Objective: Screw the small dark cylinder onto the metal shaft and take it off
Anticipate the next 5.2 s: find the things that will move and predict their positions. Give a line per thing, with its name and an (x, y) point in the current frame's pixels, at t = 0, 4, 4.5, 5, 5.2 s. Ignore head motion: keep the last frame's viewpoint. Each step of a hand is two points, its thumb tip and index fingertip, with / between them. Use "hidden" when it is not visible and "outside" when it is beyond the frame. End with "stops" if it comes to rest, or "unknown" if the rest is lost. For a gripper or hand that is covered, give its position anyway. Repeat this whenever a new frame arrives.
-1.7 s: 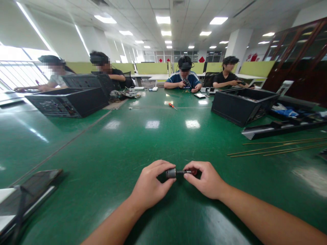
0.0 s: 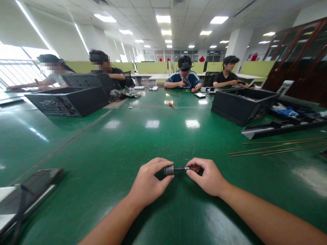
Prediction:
metal shaft with grey cylindrical body: (170, 170) (76, 184) (101, 174) (116, 169) (164, 165)
right hand: (188, 172)/(186, 171) (187, 191)/(176, 184) (187, 194)/(176, 186) (184, 186)/(176, 177) (185, 171)/(182, 161)

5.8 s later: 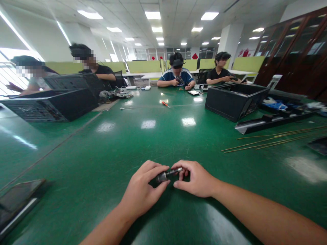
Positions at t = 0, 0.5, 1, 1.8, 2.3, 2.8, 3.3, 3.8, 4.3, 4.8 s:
right hand: (176, 186)/(171, 173) (174, 184)/(172, 178) (175, 181)/(173, 181) (175, 181)/(173, 181) (175, 181)/(173, 180) (176, 180)/(174, 180) (177, 179)/(174, 179) (179, 176)/(176, 177) stops

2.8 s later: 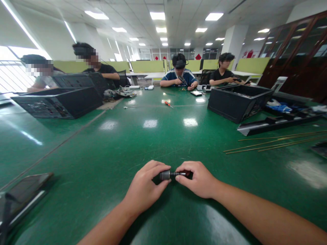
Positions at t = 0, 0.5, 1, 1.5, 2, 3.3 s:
metal shaft with grey cylindrical body: (166, 176) (165, 174) (163, 173) (163, 172) (162, 171) (120, 154)
left hand: (167, 178)/(171, 170) (166, 177)/(170, 169) (166, 177)/(168, 168) (166, 176)/(168, 167) (165, 175)/(167, 166) (128, 156)/(122, 152)

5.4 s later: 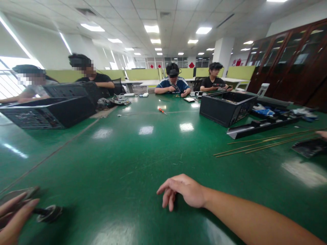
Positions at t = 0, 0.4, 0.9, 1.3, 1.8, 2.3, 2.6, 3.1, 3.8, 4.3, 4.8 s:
metal shaft with grey cylindrical body: (49, 213) (49, 213) (106, 196) (135, 188) (159, 180) (160, 185) stops
right hand: (168, 180)/(157, 196) (167, 182)/(158, 197) (167, 185)/(158, 198) (165, 189)/(158, 197) (171, 187)/(170, 169) (169, 191)/(165, 186) (168, 190)/(165, 186) stops

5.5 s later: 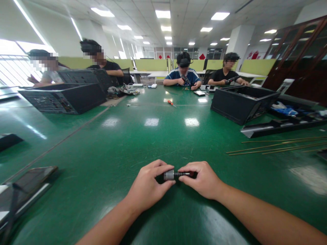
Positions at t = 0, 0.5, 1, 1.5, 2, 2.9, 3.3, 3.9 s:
metal shaft with grey cylindrical body: (170, 175) (169, 174) (169, 173) (168, 172) (167, 171) (166, 170) stops
left hand: (172, 180)/(176, 171) (171, 179)/(175, 170) (170, 178)/(174, 169) (170, 177)/(173, 168) (170, 177)/(173, 167) (168, 175)/(171, 165) stops
right hand: (181, 179)/(177, 175) (181, 178)/(177, 176) (181, 177)/(177, 176) (182, 175)/(178, 175) (183, 174)/(179, 174) (184, 172)/(180, 171) stops

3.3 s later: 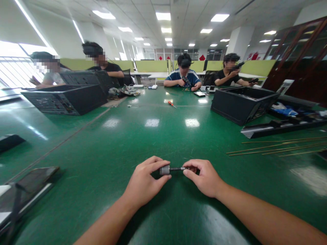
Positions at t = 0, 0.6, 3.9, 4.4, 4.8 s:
metal shaft with grey cylindrical body: (166, 170) (165, 169) (98, 168) (166, 176) (168, 176)
small dark cylinder: (191, 169) (192, 168) hidden hidden (187, 174)
left hand: (168, 175)/(171, 165) (167, 174)/(170, 165) (113, 171)/(108, 165) (171, 179)/(176, 167) (170, 181)/(173, 173)
right hand: (185, 172)/(181, 171) (185, 171)/(182, 171) (179, 173)/(171, 173) (181, 181)/(179, 163) (181, 184)/(177, 172)

